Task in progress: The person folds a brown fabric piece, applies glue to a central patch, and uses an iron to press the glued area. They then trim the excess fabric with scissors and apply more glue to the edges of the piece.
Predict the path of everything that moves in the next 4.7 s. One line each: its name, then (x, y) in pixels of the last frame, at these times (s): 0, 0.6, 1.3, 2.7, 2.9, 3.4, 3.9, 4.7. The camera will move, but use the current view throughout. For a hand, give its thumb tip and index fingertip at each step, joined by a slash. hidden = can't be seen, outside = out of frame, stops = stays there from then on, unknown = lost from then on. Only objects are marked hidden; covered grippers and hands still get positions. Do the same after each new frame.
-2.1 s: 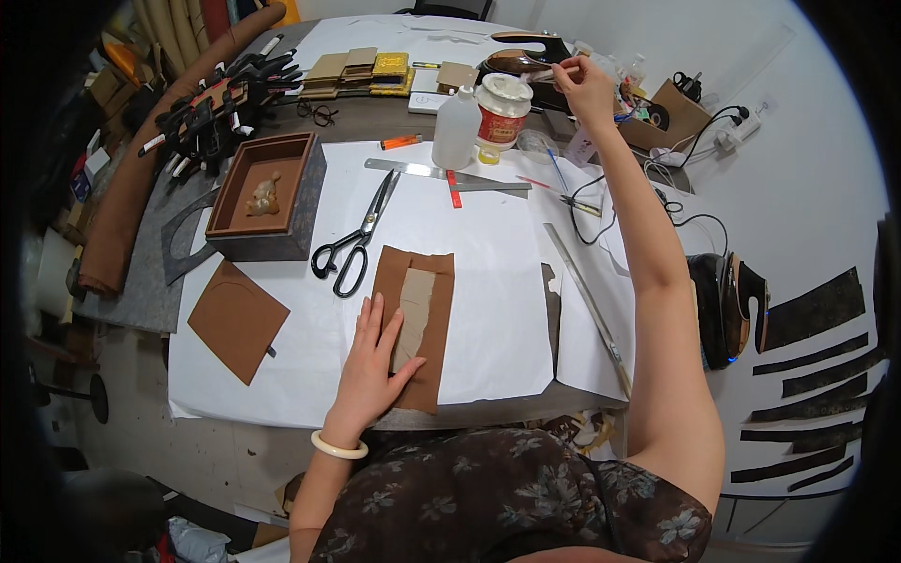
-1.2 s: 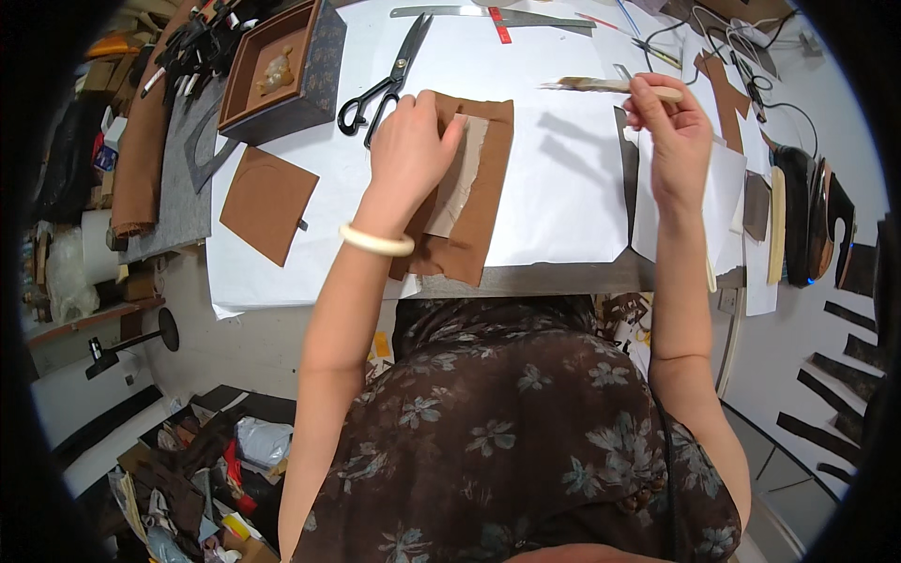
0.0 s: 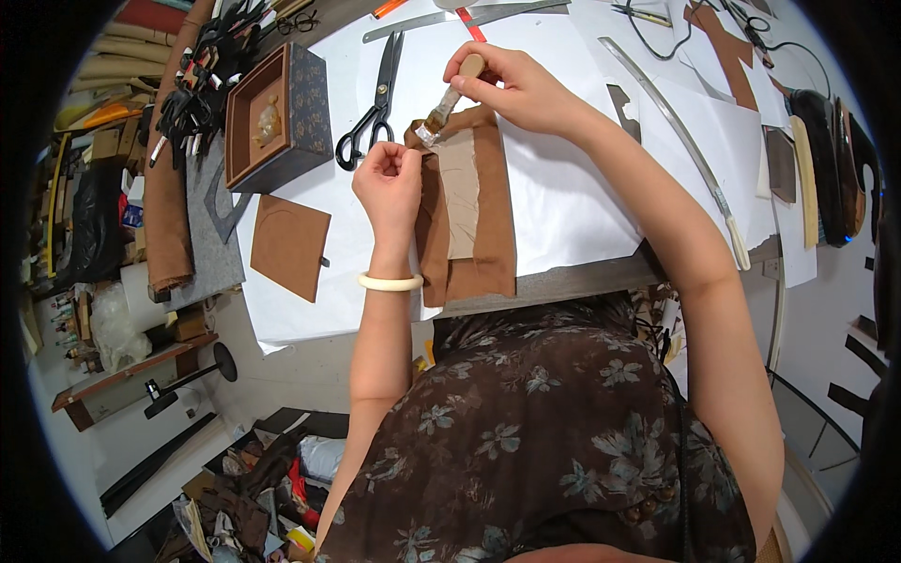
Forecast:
brown fabric piece with beige central patch: (460, 204) (456, 203) (459, 203) (464, 199) (466, 199) (467, 199) (467, 196) (474, 190)
wooden-handled glue brush: (450, 97) (444, 91) (456, 100) (480, 136) (479, 167) (486, 144) (489, 164) (497, 185)
left hand: (407, 150)/(411, 158) (405, 151)/(408, 160) (409, 150)/(410, 159) (429, 198)/(426, 200) (430, 201)/(427, 203) (431, 198)/(428, 200) (432, 195)/(430, 197) (449, 238)/(437, 238)
right hand: (455, 85)/(454, 84) (434, 72)/(438, 77) (458, 88)/(456, 89) (482, 134)/(487, 124) (484, 172)/(487, 157) (491, 146)/(498, 133) (491, 170)/(496, 152) (504, 193)/(508, 173)

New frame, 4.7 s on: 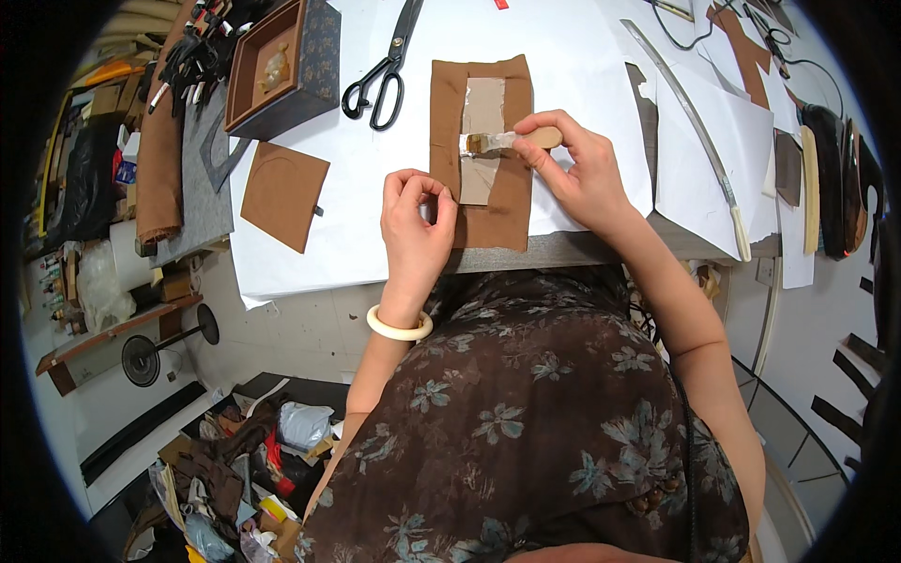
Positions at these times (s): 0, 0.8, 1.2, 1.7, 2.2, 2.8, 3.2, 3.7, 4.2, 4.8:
wooden-handled glue brush: (510, 141) (512, 180) (519, 113) (513, 140) (508, 170) (512, 206) (522, 209) (515, 201) (516, 206) (511, 172)
right hand: (516, 149)/(521, 131) (519, 190)/(522, 166) (523, 121)/(534, 103) (520, 143)/(530, 127) (517, 176)/(527, 158) (511, 219)/(525, 204) (525, 220)/(539, 208) (527, 198)/(533, 199) (529, 204)/(537, 208) (528, 166)/(532, 173)

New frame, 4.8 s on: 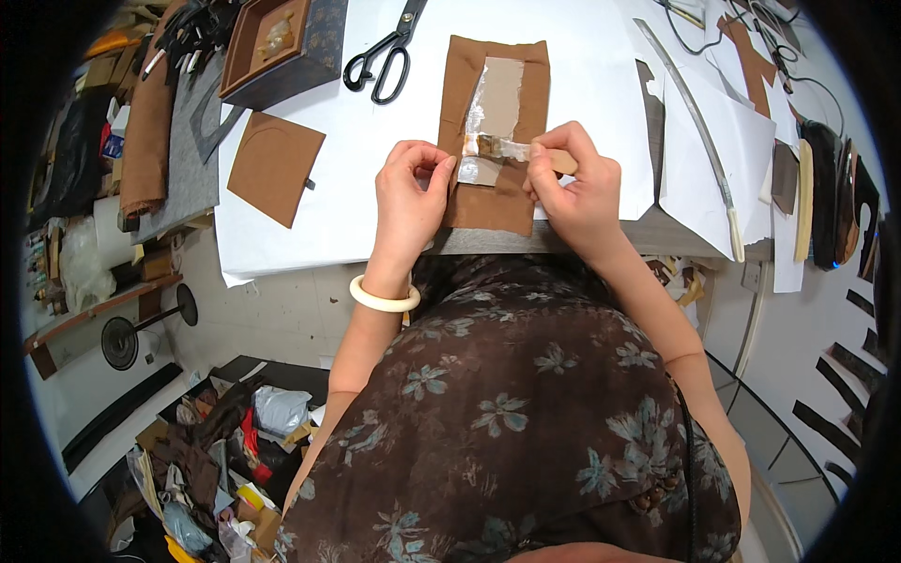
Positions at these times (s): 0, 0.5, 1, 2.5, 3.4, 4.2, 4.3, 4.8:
brown fabric piece with beige central patch: (491, 127) (494, 131) (486, 138) (476, 158) (476, 158) (492, 155) stops
wooden-handled glue brush: (521, 152) outside outside stops
left hand: (450, 160)/(445, 164) (457, 150)/(438, 146) (439, 142)/(424, 112) (476, 237)/(434, 127) (493, 227)/(445, 114) (475, 199)/(482, 124) (461, 192)/(479, 134) (505, 213)/(489, 160)
right hand: (535, 149)/(538, 157) outside (541, 59)/outside (513, 206)/(461, 117) (519, 203)/(479, 92) unknown

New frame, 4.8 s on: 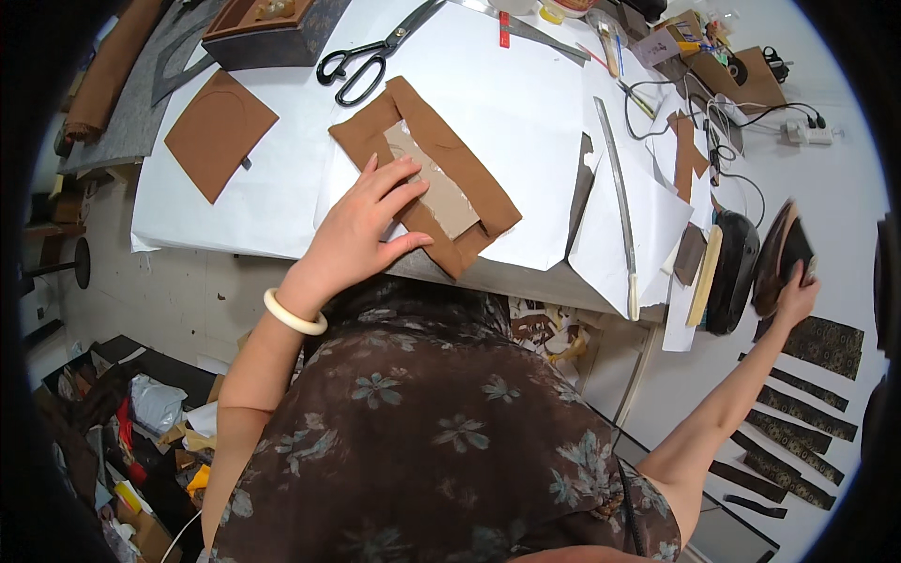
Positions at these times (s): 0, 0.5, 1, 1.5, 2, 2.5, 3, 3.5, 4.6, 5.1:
brown fabric piece with beige central patch: (429, 177) (426, 176) (425, 177) (424, 177) (419, 175) (423, 179) (415, 159) (491, 117) (544, 185) (421, 144)
black and copper clothes iron: (784, 259) (531, 179) (517, 188) (514, 190) (513, 192) (511, 192) (627, 178) (660, 169) (686, 201) (659, 178)
left hand: (426, 239)/(425, 186) (425, 235)/(434, 188) (425, 239)/(436, 188) (429, 239)/(423, 178) (424, 219)/(405, 163) (413, 163)/(415, 149) (374, 124)/(391, 108) (476, 227)/(480, 144) (461, 285)/(520, 175) (384, 164)/(409, 116)
right hand: (799, 259)/(806, 279) (547, 140)/(556, 101) (516, 147)/(527, 114) (511, 155)/(523, 117) (507, 157)/(522, 120) (521, 167)/(535, 126) (715, 222)/(715, 181) (731, 273)/(721, 202) (729, 322)/(737, 246) (753, 268)/(723, 197)

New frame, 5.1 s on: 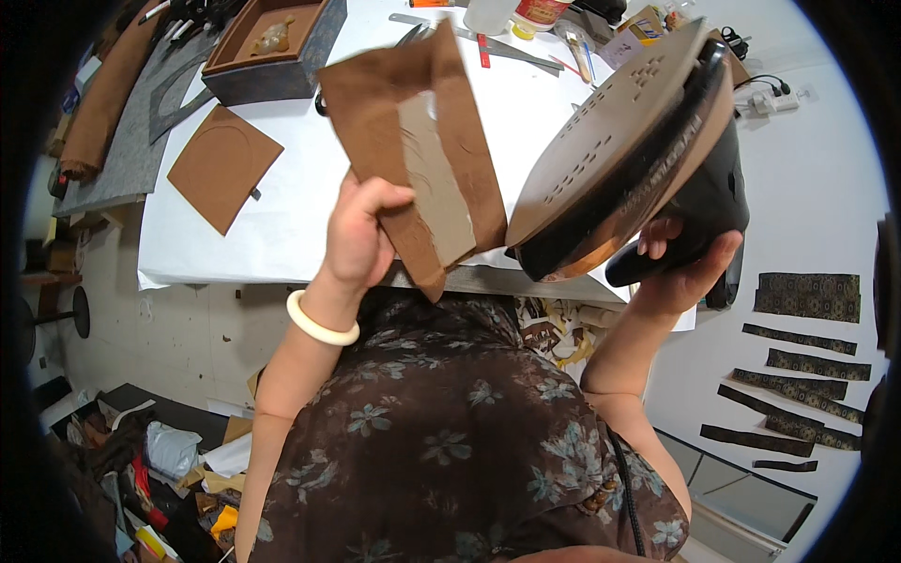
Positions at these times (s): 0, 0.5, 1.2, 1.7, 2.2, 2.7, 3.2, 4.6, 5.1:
brown fabric piece with beige central patch: (427, 166) (420, 166) (414, 171) (372, 97) (384, 98) (382, 98) (403, 173) (447, 175) (425, 175)
black and copper clothes iron: (641, 169) (522, 170) (509, 177) (473, 174) (474, 175) (475, 176) (482, 174) (525, 177) (504, 185)
left hand: (396, 187)/(412, 142) (419, 180)/(431, 129) (381, 151)/(421, 126) (337, 111)/(434, 104) (385, 131)/(437, 116) (382, 132)/(436, 118) (365, 133)/(425, 117) (430, 185)/(448, 111) (404, 187)/(419, 97)
right hand: (732, 231)/(696, 178) (590, 157)/(592, 131) (571, 157)/(575, 139) (543, 142)/(539, 123) (548, 151)/(542, 129) (548, 158)/(543, 130) (563, 137)/(548, 118) (631, 156)/(574, 191) (590, 155)/(557, 153)

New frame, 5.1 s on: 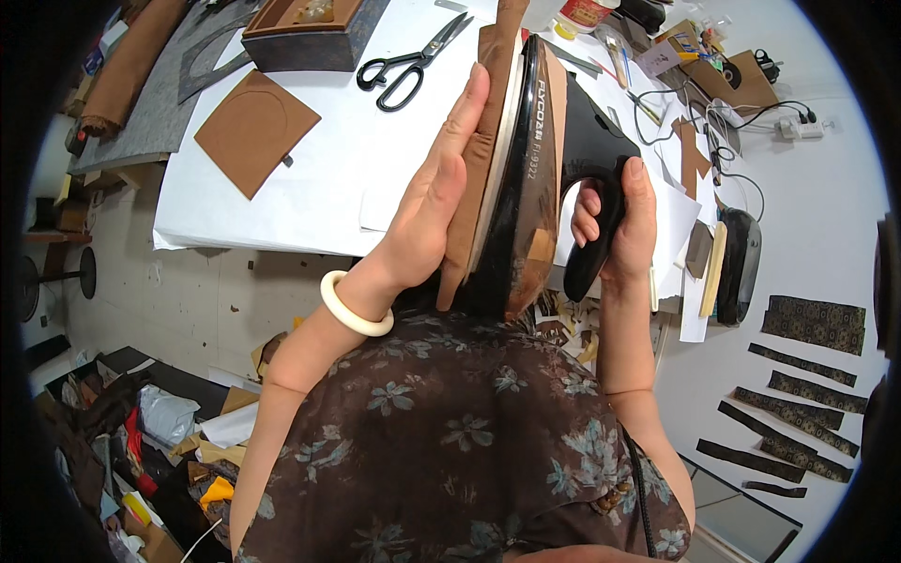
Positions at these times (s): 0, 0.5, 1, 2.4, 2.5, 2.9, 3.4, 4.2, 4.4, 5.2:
brown fabric piece with beige central patch: (479, 155) (480, 166) (491, 153) (473, 139) (471, 144) (479, 174) (455, 176) (473, 181) (468, 178) (477, 181)
black and copper clothes iron: (546, 176) (633, 158) (638, 210) (643, 188) (646, 183) (614, 158) (583, 160) (608, 160) (598, 160) (622, 153)
left hand: (464, 162)/(477, 78) (436, 176)/(475, 122) (449, 148)/(476, 115) (463, 144)/(464, 96) (461, 153)/(468, 106) (444, 189)/(443, 154) (443, 194)/(441, 171) (447, 201)/(449, 175) (446, 199)/(446, 171) (450, 205)/(448, 173)
right hand: (633, 157)/(600, 151) (720, 160)/(697, 163) (723, 207)/(681, 216) (730, 207)/(695, 187) (734, 205)/(700, 179) (686, 165)/(677, 115) (585, 139)/(591, 96) (614, 123)/(622, 94) (615, 136)/(618, 100) (644, 138)/(648, 107)

